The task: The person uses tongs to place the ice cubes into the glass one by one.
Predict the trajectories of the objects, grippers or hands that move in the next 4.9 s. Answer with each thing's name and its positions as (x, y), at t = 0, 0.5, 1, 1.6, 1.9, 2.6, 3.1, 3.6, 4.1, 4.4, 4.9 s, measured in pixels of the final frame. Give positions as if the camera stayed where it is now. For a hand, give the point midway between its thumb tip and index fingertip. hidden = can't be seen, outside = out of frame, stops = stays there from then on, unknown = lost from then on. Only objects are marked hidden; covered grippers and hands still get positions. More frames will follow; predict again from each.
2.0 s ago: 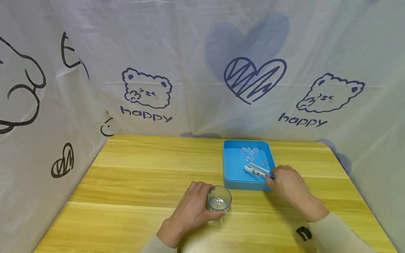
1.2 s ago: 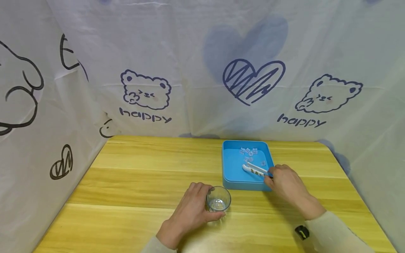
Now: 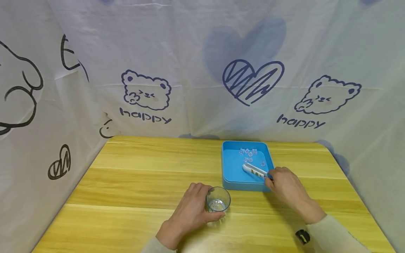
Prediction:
white tongs: (259, 172) (258, 169) (260, 167) (257, 169) (251, 175) (240, 200) stops
clear ice cube: (246, 166) (244, 162) (245, 158) (241, 159) (234, 165) (221, 191) (221, 192) (221, 192) (220, 191) (220, 192) (218, 200)
right hand: (267, 178) (265, 177) (267, 175) (264, 176) (259, 183) (248, 203) stops

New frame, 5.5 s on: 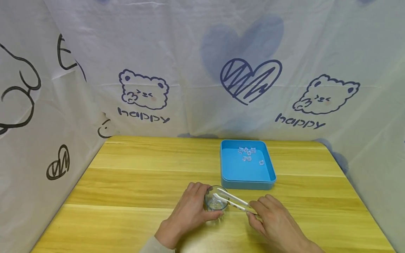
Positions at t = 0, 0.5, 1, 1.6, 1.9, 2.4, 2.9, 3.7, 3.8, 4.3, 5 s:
white tongs: (236, 202) (244, 187) (256, 172) (269, 161) (268, 159) (269, 161) (270, 161) (266, 164) (266, 165) (264, 168) (265, 169)
right hand: (244, 204) (251, 191) (263, 180) (274, 170) (274, 169) (274, 169) (274, 170) (269, 173) (269, 175) stops

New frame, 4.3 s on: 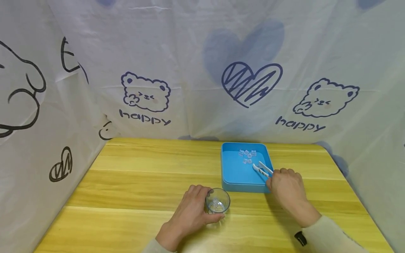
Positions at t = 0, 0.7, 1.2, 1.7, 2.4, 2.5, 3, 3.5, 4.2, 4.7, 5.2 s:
white tongs: (265, 171) (266, 172) (264, 171) (262, 169) (256, 173) (255, 173) (246, 184) (239, 195) (236, 204) stops
clear ice cube: (259, 165) (257, 165) (254, 162) (250, 159) (241, 161) (240, 161) (230, 172) (220, 184) (217, 194) stops
right hand: (271, 179) (271, 179) (270, 178) (268, 179) (262, 181) (261, 183) (254, 192) (247, 200) (243, 207) stops

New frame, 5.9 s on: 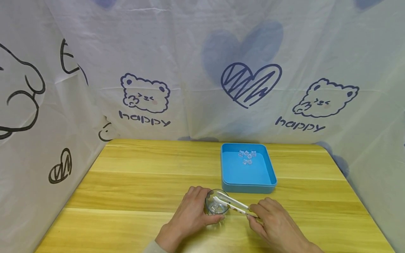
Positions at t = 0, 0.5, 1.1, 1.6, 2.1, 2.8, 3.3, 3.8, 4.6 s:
white tongs: (236, 205) (236, 205) (239, 197) (252, 178) (262, 161) (263, 166) (259, 167) stops
right hand: (244, 208) (244, 208) (248, 202) (258, 186) (267, 168) (267, 173) stops

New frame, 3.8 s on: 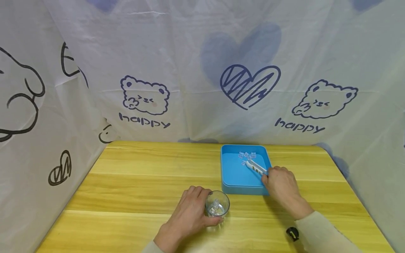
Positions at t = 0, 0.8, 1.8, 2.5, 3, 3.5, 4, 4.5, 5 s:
white tongs: (258, 169) (261, 170) (260, 174) (242, 194) (236, 207) (236, 210) stops
clear ice cube: (249, 162) (249, 162) (246, 163) (224, 182) (216, 196) (216, 199) stops
right hand: (263, 176) (265, 177) (265, 182) (252, 203) (245, 214) stops

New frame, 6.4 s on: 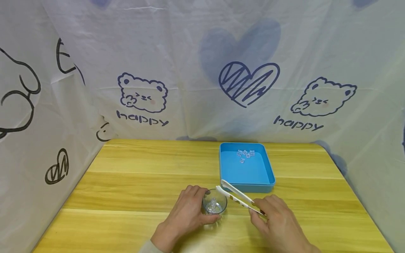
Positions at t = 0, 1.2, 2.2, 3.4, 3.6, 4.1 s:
white tongs: (240, 197) (253, 180) (260, 166) (253, 165) stops
right hand: (248, 204) (258, 187) (265, 172) (259, 170) stops

